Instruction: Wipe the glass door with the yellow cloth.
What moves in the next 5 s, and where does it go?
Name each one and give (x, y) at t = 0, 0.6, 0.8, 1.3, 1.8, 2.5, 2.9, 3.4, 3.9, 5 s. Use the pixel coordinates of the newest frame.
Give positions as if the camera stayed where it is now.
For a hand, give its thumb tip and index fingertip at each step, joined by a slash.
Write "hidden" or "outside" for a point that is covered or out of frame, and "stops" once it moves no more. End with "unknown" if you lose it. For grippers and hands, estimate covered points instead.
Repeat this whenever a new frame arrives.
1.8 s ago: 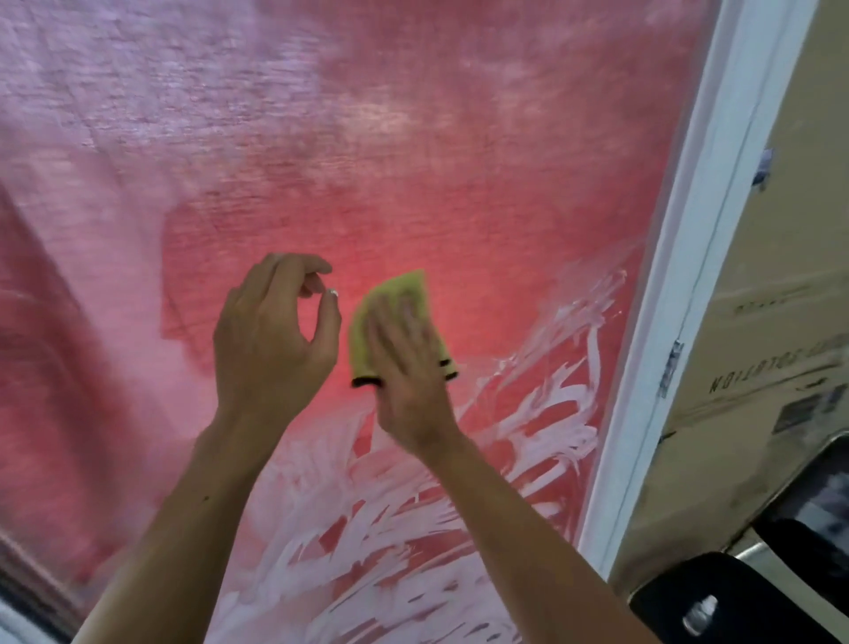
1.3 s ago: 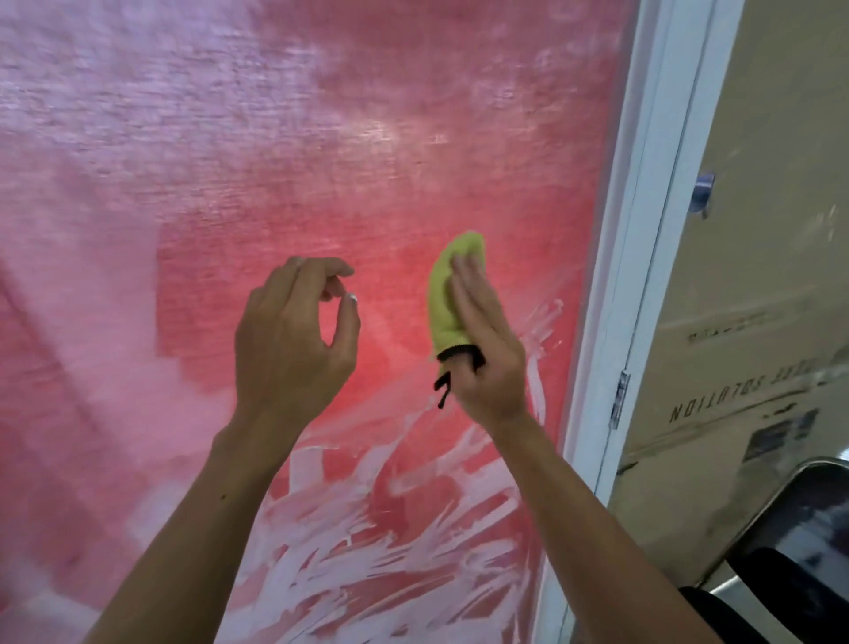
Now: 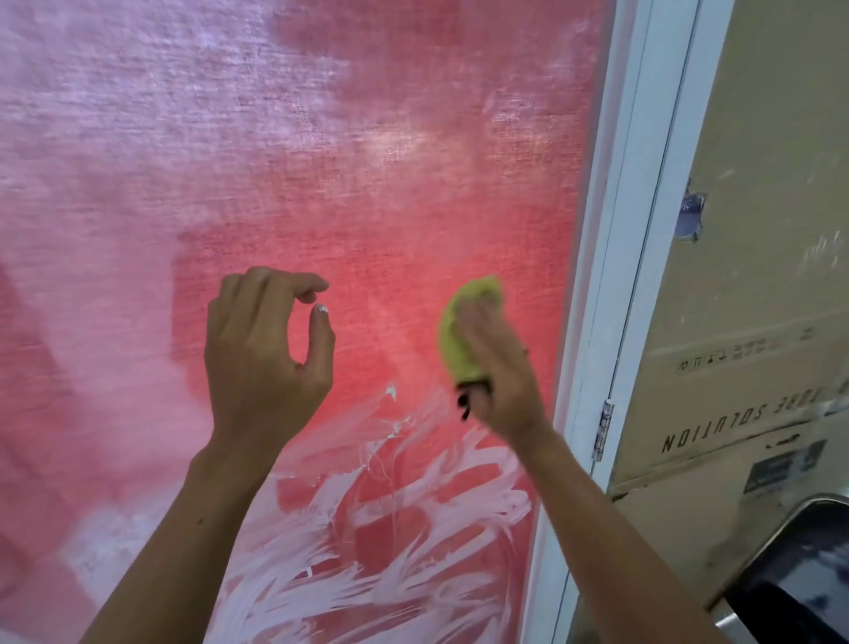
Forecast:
yellow cloth with black trim: (468, 335) (473, 319) (400, 361) (427, 340) (438, 331) (491, 388) (527, 386) (450, 418) (366, 462) (292, 502)
left hand: (308, 307)/(315, 291) (257, 342)/(267, 322) (249, 357)/(257, 330) (263, 361)/(263, 319) (276, 367)/(266, 318) (297, 379)/(278, 327) (305, 385)/(287, 331) (294, 384)/(283, 332) (264, 398)/(271, 354) (109, 421)/(107, 371)
right hand: (468, 352)/(464, 305) (469, 344)/(470, 290) (393, 382)/(392, 332) (420, 364)/(417, 312) (432, 357)/(434, 301) (484, 409)/(490, 359) (513, 409)/(531, 357) (445, 436)/(444, 387) (369, 480)/(337, 445) (307, 514)/(252, 497)

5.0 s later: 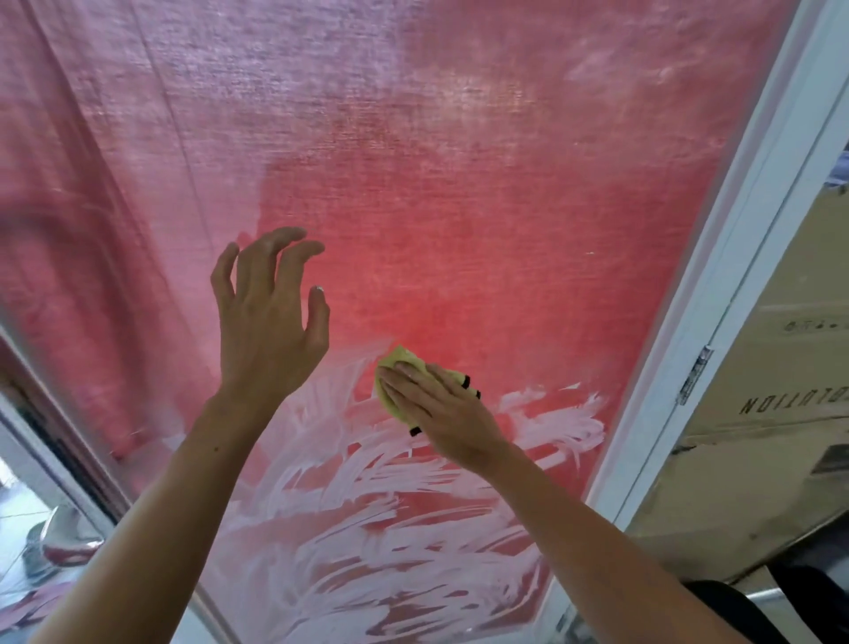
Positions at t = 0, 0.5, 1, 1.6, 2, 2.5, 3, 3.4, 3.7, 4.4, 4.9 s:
yellow cloth with black trim: (415, 388) (369, 400) (334, 403) (306, 402) (308, 339) (297, 310) (279, 357) (276, 466) (335, 483) (477, 494) (572, 580)
left hand: (309, 287)/(309, 247) (262, 300)/(261, 258) (258, 309)/(259, 266) (230, 309)/(233, 264) (212, 314)/(214, 268) (151, 316)/(145, 264) (121, 320)/(113, 267) (121, 326)/(117, 277) (156, 325)/(160, 291) (445, 465)/(453, 473) (508, 546)/(523, 535)
right hand: (423, 402)/(388, 376) (381, 408)/(337, 393) (347, 413)/(297, 399) (313, 425)/(267, 412) (324, 355)/(283, 321) (318, 324)/(282, 294) (298, 368)/(254, 360) (284, 492)/(265, 494) (376, 492)/(328, 462) (491, 482)/(473, 449) (620, 587)/(603, 542)

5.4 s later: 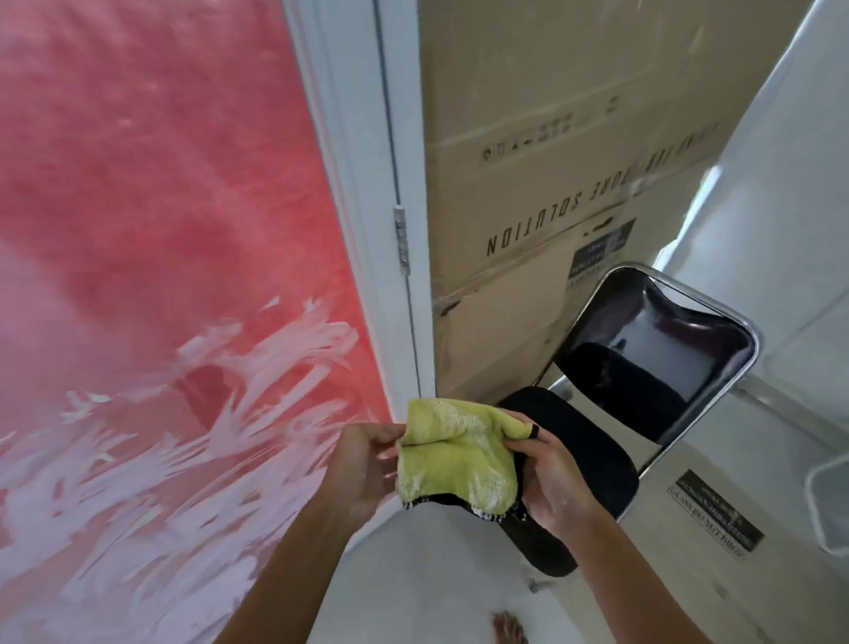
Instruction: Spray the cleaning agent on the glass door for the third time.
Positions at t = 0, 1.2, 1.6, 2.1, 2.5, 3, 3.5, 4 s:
yellow cloth with black trim: (459, 455) (534, 500) (536, 495) (542, 504) stops
small clear spray bottle: (499, 444) (499, 444) (502, 446) (507, 429) (448, 453) (389, 445) (342, 457) (333, 472)
left hand: (393, 448)/(413, 443) (505, 497)/(499, 484) (514, 468)/(497, 438) (513, 441)/(507, 429) (462, 468)/(449, 439) (390, 457)/(388, 451) (323, 463)/(342, 473) (320, 489)/(338, 495)
right hand: (506, 444)/(484, 420) (562, 494)/(555, 479) (559, 477)/(560, 456) (511, 427)/(502, 419) (458, 426)/(437, 443) (389, 400)/(375, 434) (343, 425)/(337, 462) (331, 448)/(329, 492)

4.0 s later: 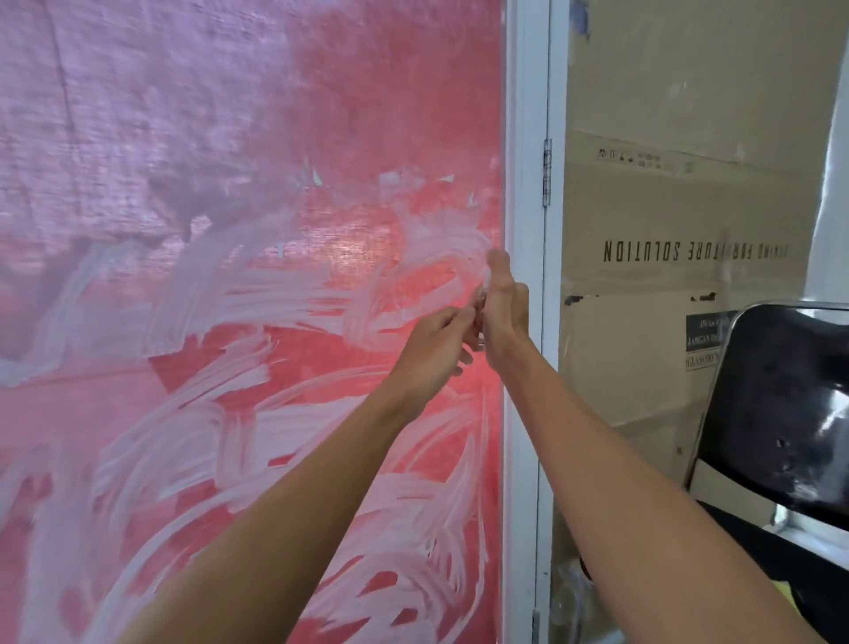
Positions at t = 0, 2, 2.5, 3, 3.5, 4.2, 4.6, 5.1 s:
small clear spray bottle: (482, 303) hidden hidden hidden hidden hidden hidden (21, 438)
left hand: (467, 309)/(483, 334) outside unknown
right hand: (492, 249)/(480, 306) (237, 227)/(227, 301) (334, 181)/(300, 237) (237, 205)/(229, 274) (119, 253)/(138, 337) (68, 317)/(106, 390) (53, 341)/(89, 411) outside/(4, 484)

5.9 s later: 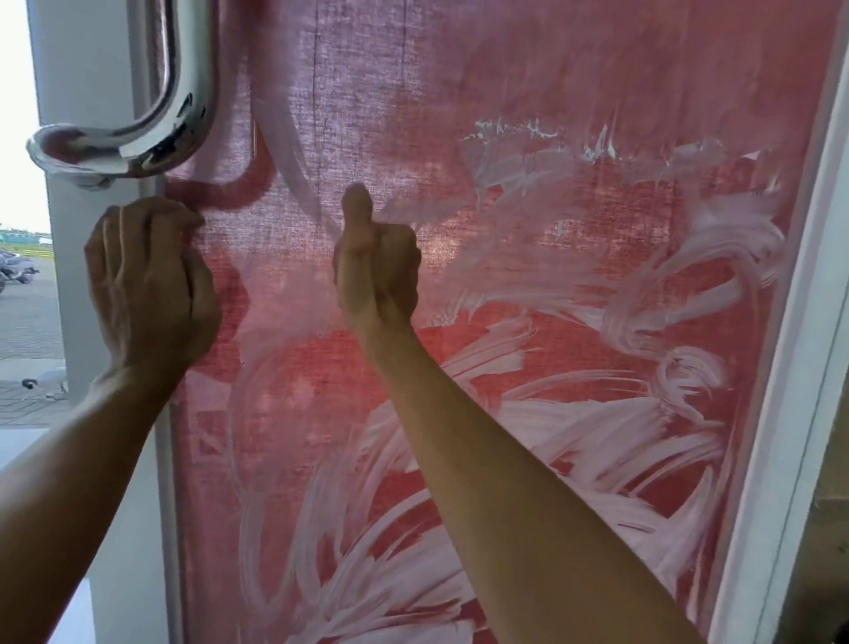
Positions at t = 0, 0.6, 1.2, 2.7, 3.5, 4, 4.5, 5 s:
small clear spray bottle: hidden hidden hidden (490, 536) (513, 405) (538, 407) (588, 507) (668, 517)
left hand: (187, 254)/(188, 227) (186, 256)/(186, 227) (190, 260)/(192, 240) (202, 274)/(229, 252) (199, 276)/(215, 248) (283, 302)/(287, 268) (525, 451)/(528, 458) (568, 499)/(569, 497)
right hand: (347, 178)/(333, 269) (393, 280)/(383, 350) (405, 456)/(403, 524) (492, 493)/(475, 554) (527, 353)/(492, 411) (553, 364)/(526, 420) (599, 450)/(566, 506) (681, 458)/(649, 508)

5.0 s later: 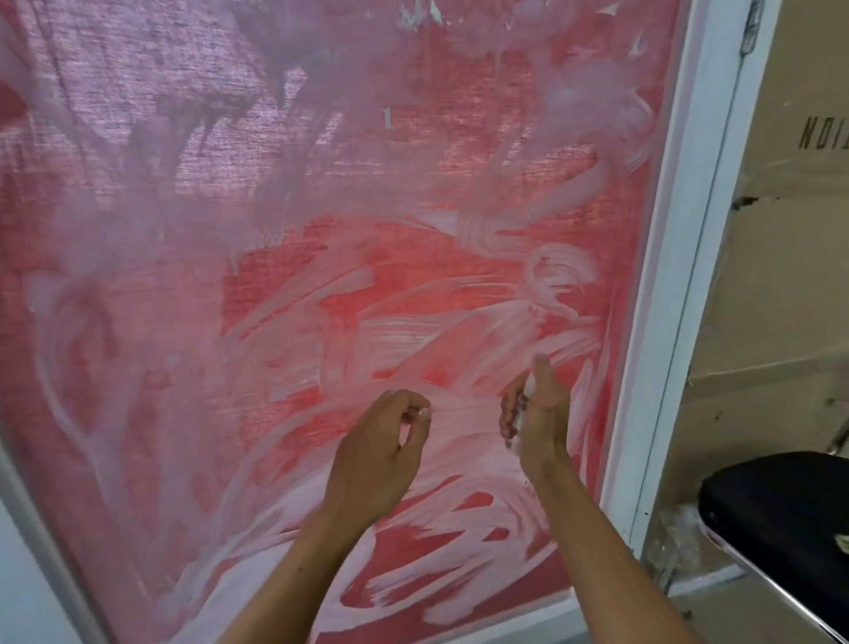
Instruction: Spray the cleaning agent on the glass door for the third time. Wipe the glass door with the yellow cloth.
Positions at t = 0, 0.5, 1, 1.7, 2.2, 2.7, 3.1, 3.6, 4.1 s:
small clear spray bottle: (521, 412) (583, 367) (594, 316) (537, 279) (588, 271) (719, 376) (827, 461) (831, 486) (833, 487)
left hand: (423, 408)/(430, 406) (466, 383)/(471, 381) (484, 339)/(491, 337) (478, 320)/(483, 321) (570, 324)/(568, 326) (679, 394)/(700, 393) (767, 512)/(755, 479) (781, 547)/(769, 509) (784, 545)/(769, 510)
right hand: (535, 356)/(506, 406) (594, 309)/(562, 356) (599, 250)/(570, 315) (541, 212)/(517, 280) (585, 213)/(563, 277) (693, 360)/(700, 341) (796, 473)/(822, 442) (809, 503)/(835, 474) outside

